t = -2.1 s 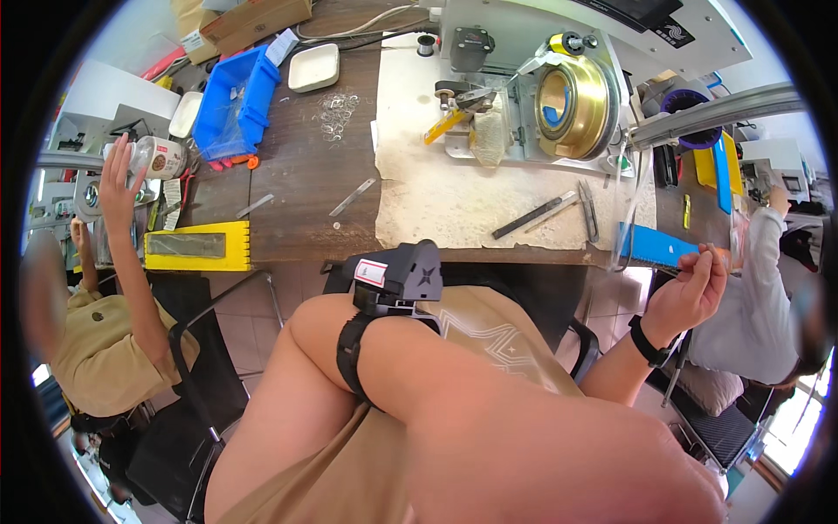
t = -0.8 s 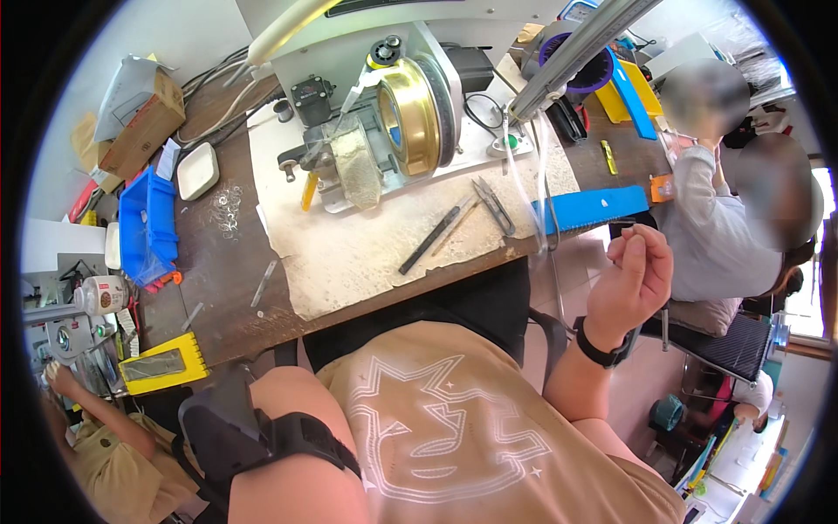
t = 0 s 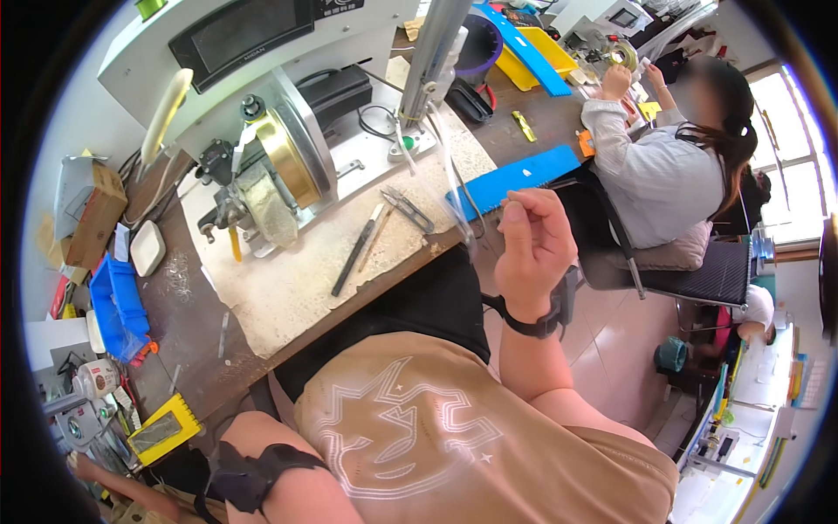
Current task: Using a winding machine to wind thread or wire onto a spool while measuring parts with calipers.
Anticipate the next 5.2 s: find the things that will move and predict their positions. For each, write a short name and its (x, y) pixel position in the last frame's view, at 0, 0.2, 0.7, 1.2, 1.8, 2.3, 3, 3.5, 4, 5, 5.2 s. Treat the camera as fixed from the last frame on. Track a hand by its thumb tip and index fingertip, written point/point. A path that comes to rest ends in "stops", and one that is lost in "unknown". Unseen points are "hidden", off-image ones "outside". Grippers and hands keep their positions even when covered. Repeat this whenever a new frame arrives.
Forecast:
metal thread snips: (409, 210) (409, 210) (409, 210) (415, 204) (456, 240) (310, 261) (412, 213) (418, 200) (408, 202) stops
right hand: (510, 207)/(512, 199) (512, 208)/(513, 201) (439, 214)/(442, 208) (427, 218)/(429, 206) (468, 234)/(457, 236) (325, 259)/(299, 254) (408, 226)/(415, 208) (415, 201)/(426, 185) (267, 236)/(260, 239) (263, 203)/(261, 210) (258, 186)/(253, 194)

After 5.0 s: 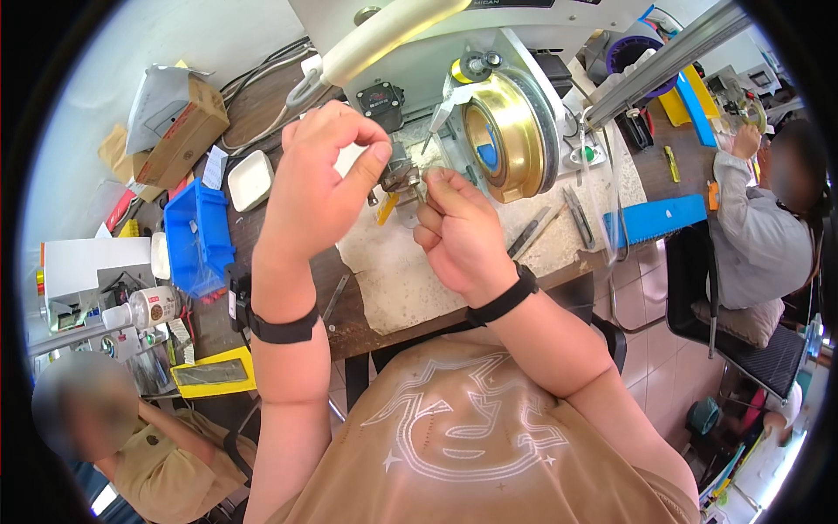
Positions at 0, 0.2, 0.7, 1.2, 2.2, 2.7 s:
left hand: (389, 154)/(381, 152) (398, 145)/(398, 135) (403, 159)/(393, 148) (429, 197)/(427, 193) (407, 199)/(425, 196) (409, 200)/(425, 197)
right hand: (431, 170)/(425, 177) (428, 149)/(418, 156) (421, 149)/(411, 144) (485, 232)/(482, 233) (553, 241)/(544, 231) (552, 240)/(544, 233)

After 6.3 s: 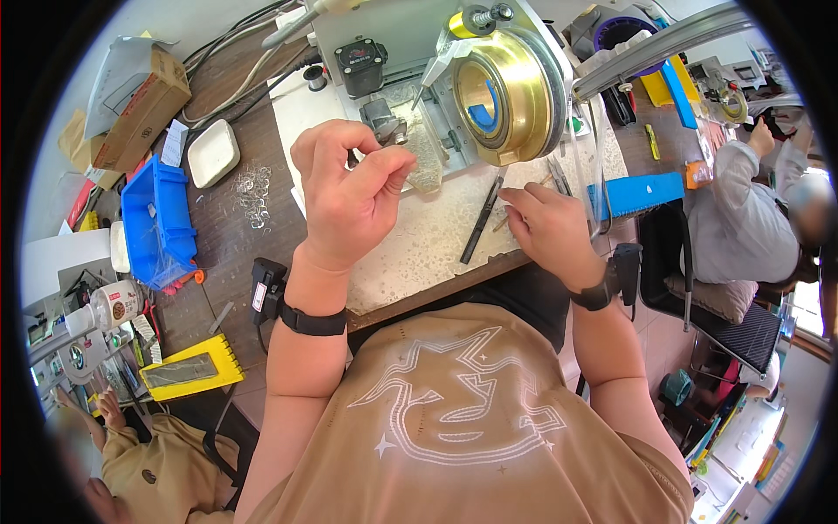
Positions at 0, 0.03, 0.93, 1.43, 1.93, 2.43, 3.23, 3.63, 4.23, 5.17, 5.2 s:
thin wooden brush with white tip: (501, 223) (501, 223) (501, 223) (501, 223) (501, 223) (501, 223) (501, 223) (521, 205) (559, 210) (487, 202) (488, 203)
left hand: (406, 165)/(405, 160) (406, 165)/(405, 160) (408, 164)/(404, 162) (408, 164)/(402, 160) (401, 159)/(397, 157) (393, 160)/(396, 157) (395, 164)/(400, 160) (390, 165)/(401, 161) (388, 165)/(401, 161) (393, 167)/(401, 160) (395, 167)/(400, 160)
right hand: (513, 210)/(506, 197) (513, 209)/(506, 197) (501, 207)/(493, 200) (504, 207)/(500, 200) (534, 202)/(531, 195) (581, 199)/(583, 194) (545, 210)/(540, 197) (545, 207)/(549, 205) (550, 221)/(546, 213) (474, 206)/(467, 187) (474, 206)/(468, 187)

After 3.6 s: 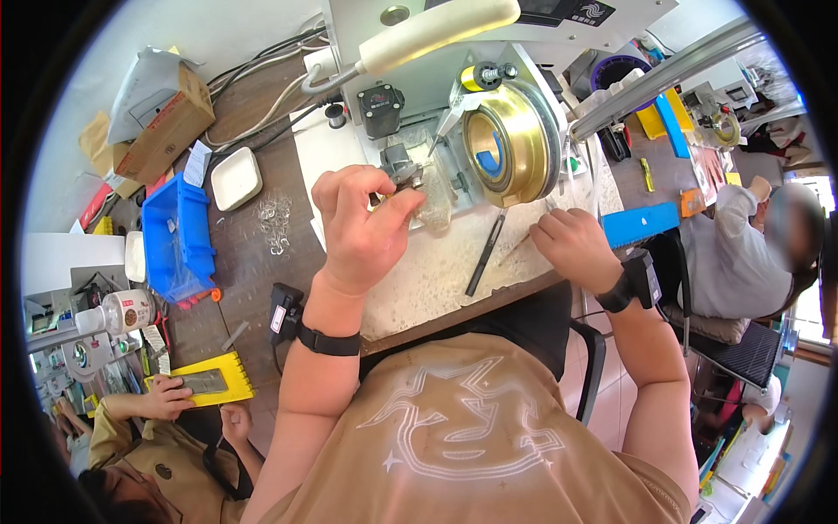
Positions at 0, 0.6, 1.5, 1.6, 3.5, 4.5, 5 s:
thin wooden brush with white tip: (521, 241) (543, 254) (489, 243) (489, 243) (530, 247) (541, 252) (476, 292)
right hand: (545, 242)/(548, 240) (548, 255)/(544, 248) (479, 242)/(474, 225) (480, 242)/(474, 225) (519, 238)/(513, 227) (532, 243)/(527, 233) (473, 286)/(467, 279)

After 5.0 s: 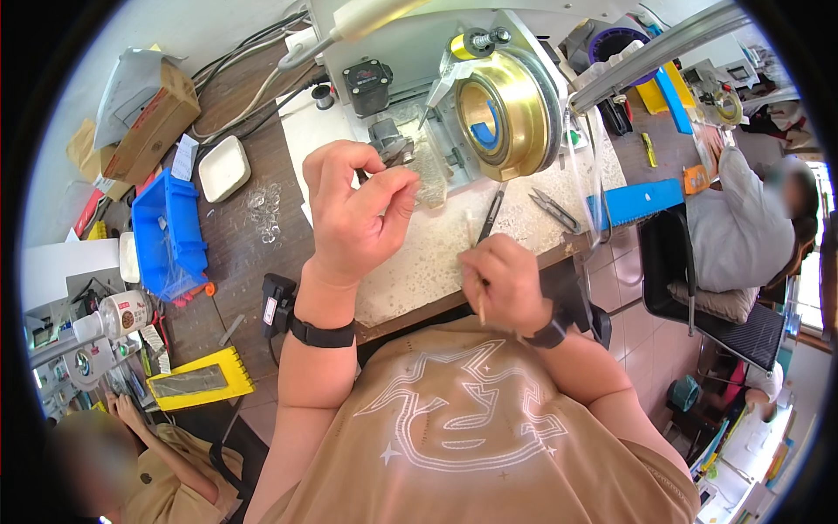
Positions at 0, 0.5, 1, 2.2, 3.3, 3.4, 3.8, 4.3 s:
metal thread snips: (555, 210) (555, 210) (555, 210) (555, 210) (555, 210) (555, 210) (548, 205) (570, 198)
thin wooden brush with white tip: (477, 272) (564, 235) (531, 232) (492, 202) (514, 246) stops
left hand: (411, 185)/(407, 180) (408, 179)/(404, 175) (399, 186)/(408, 180) stops
right hand: (473, 267)/(467, 259) (548, 230)/(547, 222) (530, 242)/(528, 220) (484, 203)/(483, 186) (523, 241)/(515, 224) (529, 233)/(524, 217) (553, 217)/(561, 212) (569, 215)/(571, 209)

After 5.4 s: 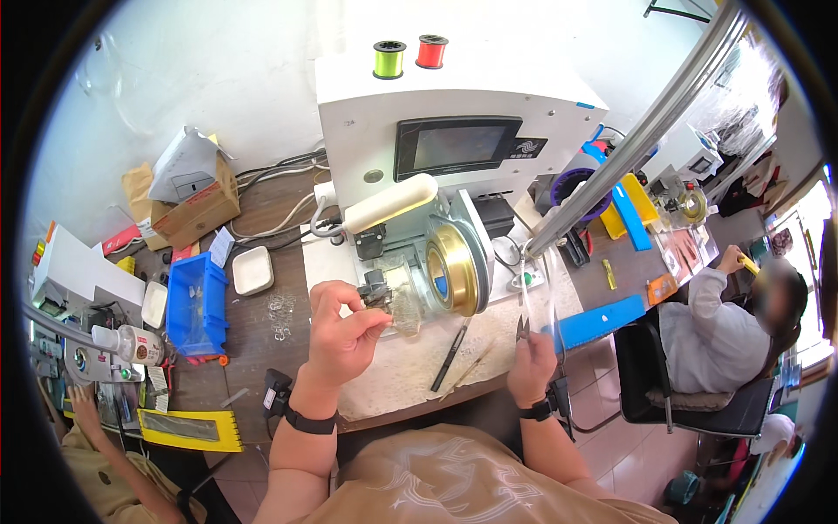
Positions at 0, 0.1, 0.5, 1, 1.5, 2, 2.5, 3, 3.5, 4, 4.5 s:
left hand: (387, 319)/(382, 317) (386, 320)/(379, 318) (382, 317)/(376, 311) (386, 320)/(375, 315) (369, 312)/(361, 308) (375, 300)/(367, 296) (347, 286)/(346, 290) (343, 297)/(338, 296) (339, 301)/(336, 305) (334, 340)/(333, 345) (364, 405)/(355, 415)

